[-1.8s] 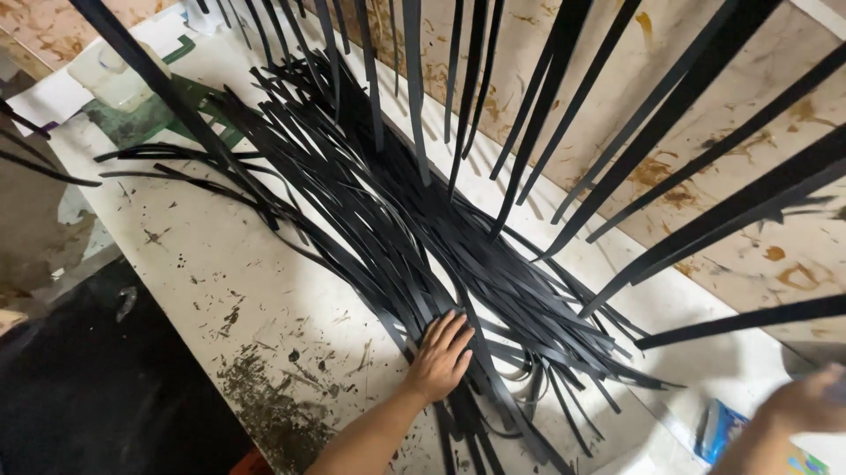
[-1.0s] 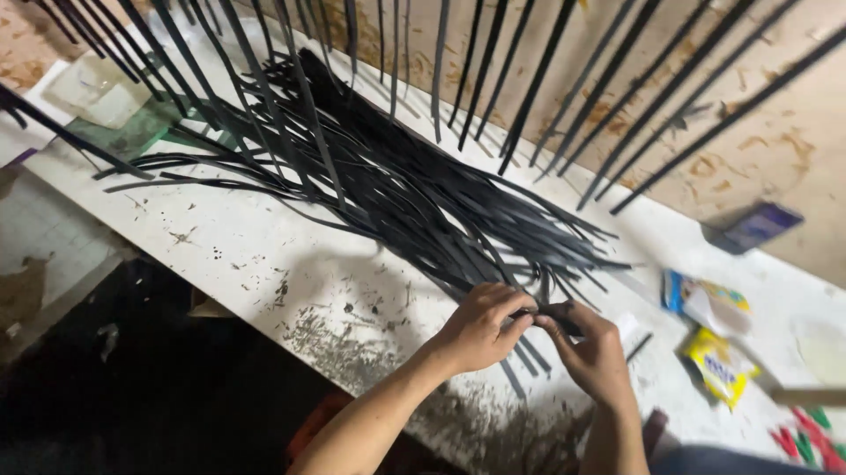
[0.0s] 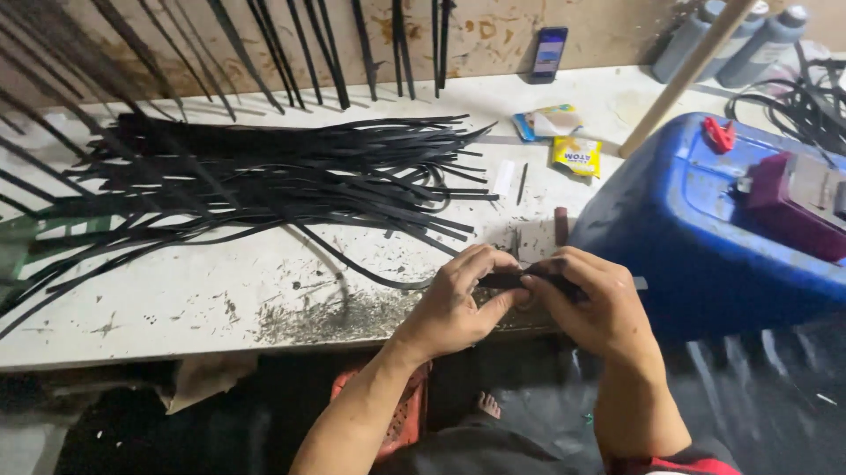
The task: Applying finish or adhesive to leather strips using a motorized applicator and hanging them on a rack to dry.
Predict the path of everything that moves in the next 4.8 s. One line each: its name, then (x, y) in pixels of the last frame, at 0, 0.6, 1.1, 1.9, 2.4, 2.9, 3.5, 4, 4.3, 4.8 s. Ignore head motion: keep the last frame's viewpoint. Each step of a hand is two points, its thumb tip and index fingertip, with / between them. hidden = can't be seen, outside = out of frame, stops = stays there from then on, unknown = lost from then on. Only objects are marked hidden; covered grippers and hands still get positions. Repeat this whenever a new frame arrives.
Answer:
black leather strip: (412, 285) (705, 241) (776, 241) (814, 244) (692, 156) (517, 234) (414, 233) (459, 224) (488, 221) (504, 206)
left hand: (524, 295)/(519, 270) (693, 253)/(702, 234) (772, 232)/(782, 220) (800, 252)/(808, 228) (736, 109)/(722, 95) (544, 237)/(534, 221) (460, 231)/(455, 223) (466, 215)/(459, 214) (476, 199)/(473, 207) (536, 207)/(529, 218)
right hand: (529, 278)/(540, 282) (773, 259)/(789, 255) (799, 283)/(817, 262) outside (691, 292)/(718, 289) (581, 272)/(587, 265) (490, 256)/(492, 245) (532, 257)/(527, 251) (565, 258)/(555, 264) (586, 256)/(574, 260)

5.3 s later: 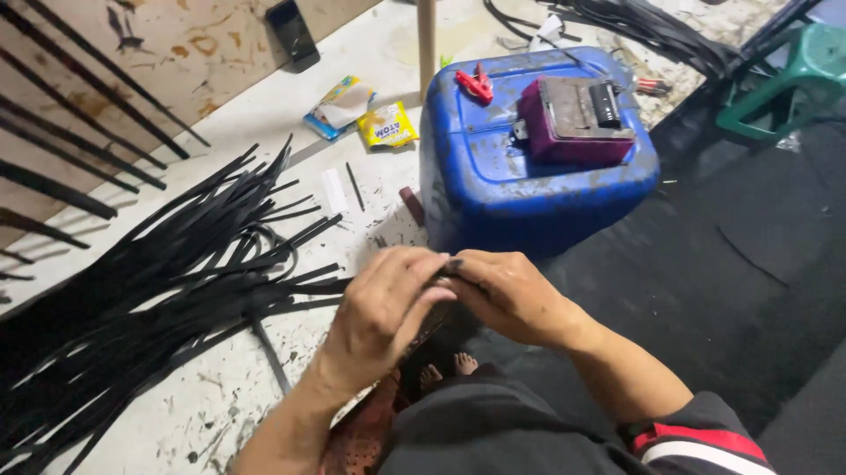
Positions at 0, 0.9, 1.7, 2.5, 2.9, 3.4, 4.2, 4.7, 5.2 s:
black leather strip: (337, 285) (501, 130) (556, 115) (564, 114) (550, 104) (457, 114) (465, 127) (446, 113) (456, 97)
left hand: (443, 288)/(443, 262) (601, 78)/(588, 60) (667, 7)/outside (671, 9)/outside (670, 2)/outside (535, 72)/(520, 69) (516, 123)/(526, 146) (568, 109)/(569, 100) (561, 113)/(556, 107)
right hand: (446, 286)/(448, 286) (630, 103)/(627, 109) (619, 85)/(618, 74) (617, 86)/(620, 78) (625, 90)/(625, 78) (601, 90)/(601, 91) (597, 99)/(607, 107) (606, 98)/(607, 111) (612, 103)/(609, 112)

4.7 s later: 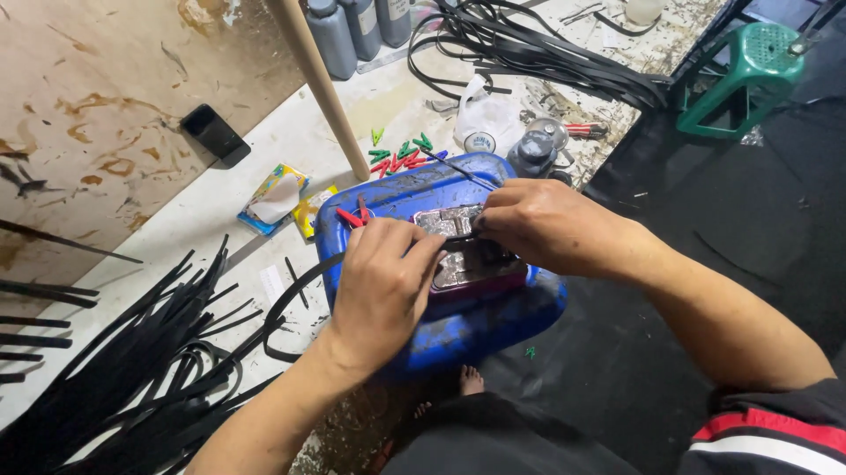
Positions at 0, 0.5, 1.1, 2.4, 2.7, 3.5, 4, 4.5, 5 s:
black leather strip: (307, 278) (319, 255) (475, 235) (488, 235) (492, 234) (484, 237) (488, 236) (503, 234) (496, 234)
left hand: (441, 252)/(441, 242) (444, 244)/(437, 239) (468, 243)/(470, 239) stops
right hand: (485, 228)/(492, 236) (495, 229)/(496, 235) (496, 226)/(513, 233) (502, 227)/(525, 235) (516, 225)/(532, 231) (505, 226)/(519, 235) (506, 228)/(519, 238) (532, 226)/(546, 235) (521, 226)/(534, 236)

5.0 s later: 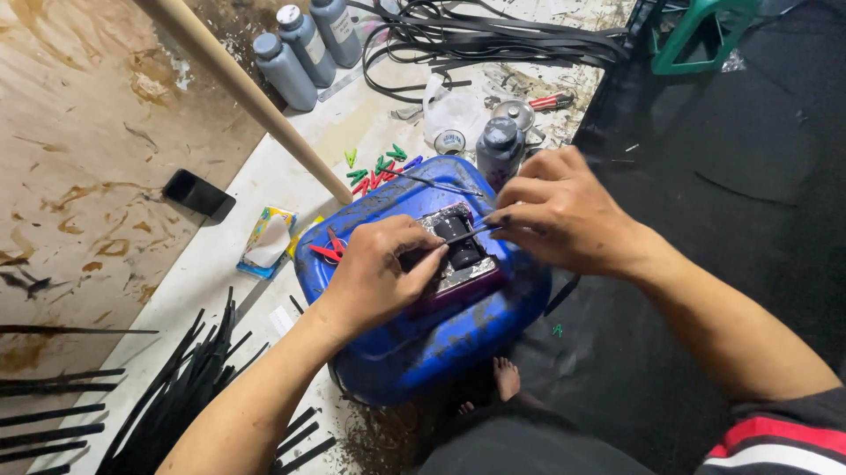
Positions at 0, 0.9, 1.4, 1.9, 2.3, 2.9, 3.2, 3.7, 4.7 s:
black leather strip: (468, 235) (450, 242) (461, 237) (480, 233) (476, 231) (456, 241) (476, 231) (458, 240) (462, 240)
right hand: (489, 222)/(505, 228) (463, 230)/(483, 237) (475, 228)/(496, 232) (510, 219)/(528, 219) (497, 220)/(515, 219) (462, 235)/(485, 234) (481, 227)/(507, 228) (463, 230)/(485, 233) (464, 235)/(481, 231)

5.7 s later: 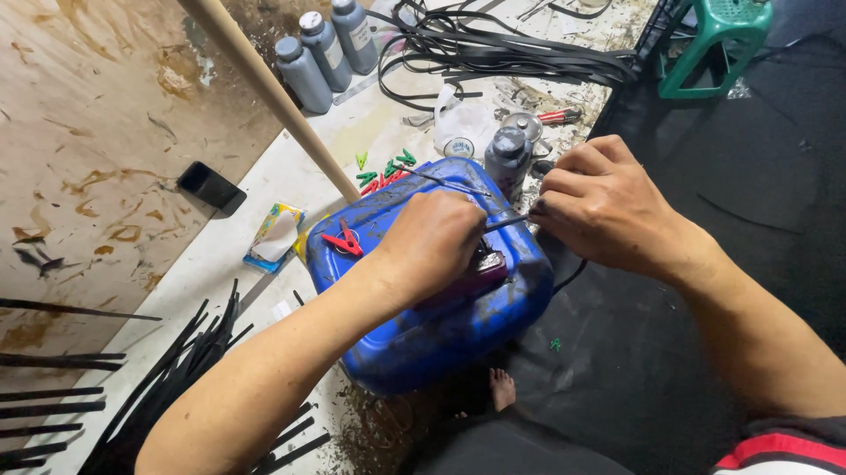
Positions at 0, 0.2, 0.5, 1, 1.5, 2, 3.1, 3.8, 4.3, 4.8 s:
black leather strip: (576, 272) (588, 277) (597, 277) (604, 295) (596, 318) (574, 374) outside outside outside (573, 468)
left hand: (477, 230)/(470, 236) (484, 225)/(476, 234) (487, 231)/(481, 236) (507, 225)/(511, 222) (512, 236)/(516, 231) (566, 387)/(555, 394) outside outside outside outside
right hand: (531, 210)/(551, 211) (545, 206)/(564, 208) (544, 210)/(575, 203) (564, 201)/(600, 228) (579, 224)/(602, 255) (618, 404)/(611, 394) outside outside (512, 207)/(515, 196) (451, 179)/(464, 172)

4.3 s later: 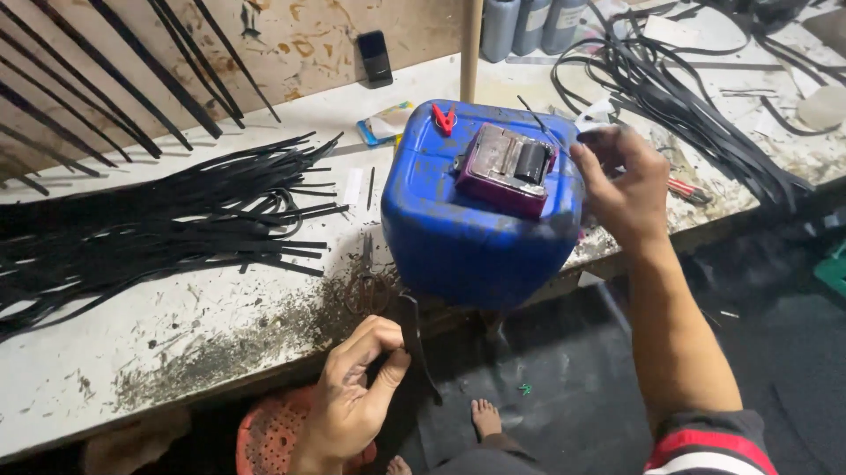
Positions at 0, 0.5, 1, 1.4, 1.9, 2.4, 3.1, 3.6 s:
black leather strip: (420, 354) (472, 311) (498, 286) (507, 280) (510, 275) (509, 274) (491, 268) (487, 267)
thin metal applicator stick: (539, 121) (532, 121) (586, 152) (582, 166) (586, 173) (586, 166) (548, 235) (534, 233)
left hand: (404, 349)/(398, 364) (467, 315)/(457, 334) (496, 294)/(487, 309) (504, 287)/(492, 307) (506, 283)/(495, 300) (504, 282)/(496, 298) (478, 271)/(478, 289) (475, 273)/(475, 291)
right hand: (573, 150)/(581, 146) (546, 132)/(560, 137) (613, 164)/(612, 162) (606, 178)/(599, 173) (600, 180)/(598, 177) (609, 175)/(616, 178) (581, 237)/(577, 229) (567, 236)/(558, 227)

